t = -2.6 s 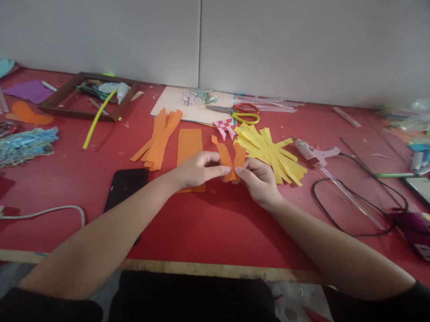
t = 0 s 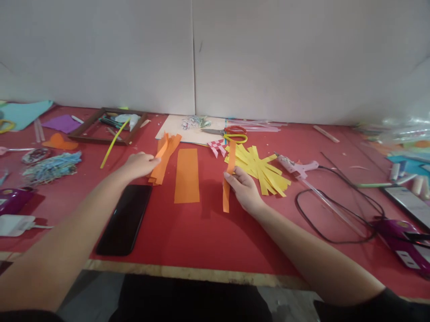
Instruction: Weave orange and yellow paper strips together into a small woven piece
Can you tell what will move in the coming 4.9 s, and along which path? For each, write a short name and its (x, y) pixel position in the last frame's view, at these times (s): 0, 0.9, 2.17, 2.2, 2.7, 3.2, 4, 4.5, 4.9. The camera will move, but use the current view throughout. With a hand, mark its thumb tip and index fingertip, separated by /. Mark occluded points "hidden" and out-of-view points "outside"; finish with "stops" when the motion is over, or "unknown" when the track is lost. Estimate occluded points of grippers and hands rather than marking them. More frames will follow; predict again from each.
orange paper strip: (230, 170) (219, 183) (217, 188) (217, 188) (215, 192) (211, 200) (210, 206) (215, 210) (205, 189)
left hand: (160, 159)/(150, 165) (216, 171)/(214, 175) (217, 187)/(218, 192) (217, 187)/(218, 192) (220, 189)/(220, 194) (221, 192)/(218, 197) (219, 187)/(217, 192) (219, 189)/(215, 193) (202, 174)/(199, 178)
right hand: (225, 173)/(223, 175) (228, 172)/(223, 168) (226, 171)/(226, 176) (226, 171)/(227, 176) (224, 175)/(225, 181) (219, 180)/(222, 183) (219, 184)/(221, 188) (218, 187)/(221, 190) (237, 175)/(233, 171)

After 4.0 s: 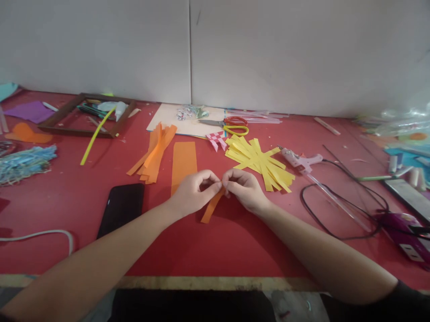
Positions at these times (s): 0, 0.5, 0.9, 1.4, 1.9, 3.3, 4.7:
orange paper strip: (212, 206) (218, 210) (206, 187) (202, 186) stops
yellow paper strip: hidden hidden hidden (266, 159) (263, 143) (231, 182) (217, 175)
left hand: (223, 185)/(220, 190) (223, 187)/(217, 192) (203, 171)/(199, 174) (196, 169)/(193, 162) (200, 166)/(196, 160) (221, 182)/(222, 169) (211, 169)/(205, 161)
right hand: (222, 181)/(224, 185) (221, 184)/(224, 187) (241, 170)/(236, 166) (264, 162)/(263, 155) (271, 155)/(267, 149) (235, 182)/(234, 188) (224, 176)/(225, 174)

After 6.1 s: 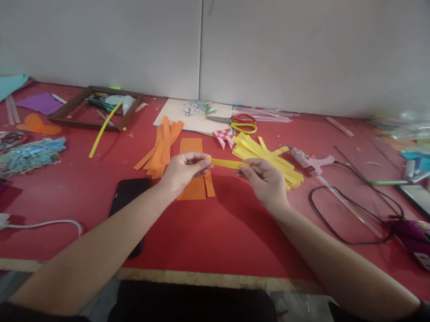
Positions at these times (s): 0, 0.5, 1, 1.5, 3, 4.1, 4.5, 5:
orange paper strip: (209, 182) (209, 182) (209, 182) hidden (210, 181) (216, 174) (219, 174) (220, 174)
yellow paper strip: (227, 164) (225, 167) (228, 195) (232, 209) (242, 189) (213, 193) stops
left hand: (213, 160)/(208, 158) (212, 162)/(208, 164) (225, 175)/(227, 174) (226, 186)/(227, 173) (199, 173)/(211, 166) (207, 174)/(208, 169) (201, 175)/(211, 169) (206, 176)/(208, 172)
right hand: (242, 165)/(242, 163) (242, 167)/(243, 168) (231, 182)/(235, 194) (226, 184)/(231, 188) (237, 169)/(230, 170) (218, 204)/(210, 195) (222, 200)/(209, 200) (220, 199)/(210, 197)

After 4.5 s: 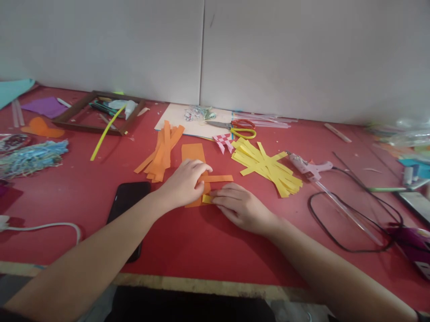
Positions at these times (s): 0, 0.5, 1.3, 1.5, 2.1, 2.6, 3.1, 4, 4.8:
orange paper strip: (167, 146) (167, 146) (167, 146) (167, 146) (167, 146) (167, 146) (167, 146) (163, 140) (234, 178)
yellow paper strip: (210, 199) (209, 198) (213, 198) (218, 196) (224, 187) stops
left hand: (201, 180)/(210, 173) (205, 180)/(208, 176) (204, 180)/(209, 177) (205, 180)/(209, 177) (206, 172)/(208, 173) (205, 175)/(204, 172) (203, 171)/(204, 170) (171, 157)/(165, 161) (232, 196)/(216, 201)
right hand: (220, 205)/(208, 205) (219, 203)/(208, 202) (220, 200)/(210, 201) (218, 204)/(211, 204) (242, 178)/(232, 175) (261, 172)/(247, 165) (259, 174)/(251, 169) (249, 171)/(242, 169) (250, 175)/(248, 161)

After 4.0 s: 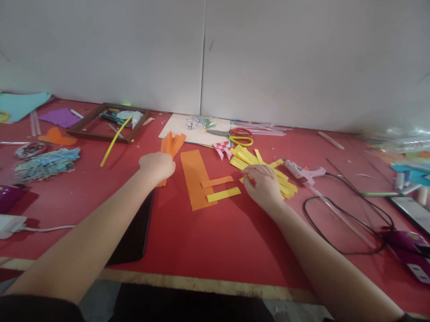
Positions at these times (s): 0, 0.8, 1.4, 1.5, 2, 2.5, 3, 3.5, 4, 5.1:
orange paper strip: (167, 148) (231, 182) (251, 189) (252, 187) (245, 185) (260, 192) (261, 193) (252, 195) (251, 197) (229, 204)
orange paper strip: (218, 182) (218, 182) (218, 182) (218, 182) (218, 182) (219, 181) (217, 168) (225, 171) (226, 175) (219, 178)
left hand: (174, 163)/(168, 167) (230, 198)/(215, 203) (233, 208)/(227, 210) (234, 201)/(226, 205) (211, 175)/(209, 178) (206, 184)/(202, 184) (208, 177)/(206, 176) (214, 177)/(214, 175) (215, 178)/(215, 177) (232, 206)/(230, 185)
right hand: (247, 176)/(241, 174) (247, 180)/(243, 166) (251, 183)/(246, 182) (248, 181)/(247, 181) (246, 179)/(250, 181) (240, 185)/(243, 183) (239, 183)/(243, 182) (240, 184)/(246, 183) (240, 183)/(246, 184) (234, 194)/(231, 190)

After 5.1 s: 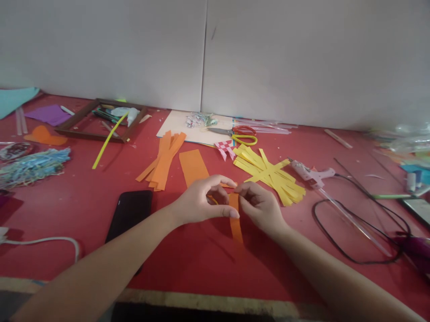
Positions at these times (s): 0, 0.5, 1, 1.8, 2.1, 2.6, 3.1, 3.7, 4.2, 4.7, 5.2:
orange paper strip: (234, 211) (238, 200) (230, 183) (232, 181) (231, 178) (229, 176) (245, 206) (240, 218) (240, 215) (233, 210) (234, 213)
left hand: (239, 215)/(235, 190) (230, 192)/(227, 188) (224, 180)/(223, 174) (221, 179)/(217, 173) (218, 176)/(214, 172) (213, 171)/(210, 167) (226, 189)/(219, 183) (231, 203)/(231, 182) (226, 202)/(231, 187) (227, 200)/(230, 194) (224, 203)/(227, 201)
right hand: (239, 199)/(236, 195) (241, 193)/(238, 191) (236, 192)/(237, 185) (244, 184)/(248, 180) (246, 182)/(250, 180) (249, 178)/(253, 177) (262, 179)/(254, 180) (232, 202)/(234, 208) (234, 204)/(238, 211) (232, 196)/(228, 196) (232, 199)/(231, 198)

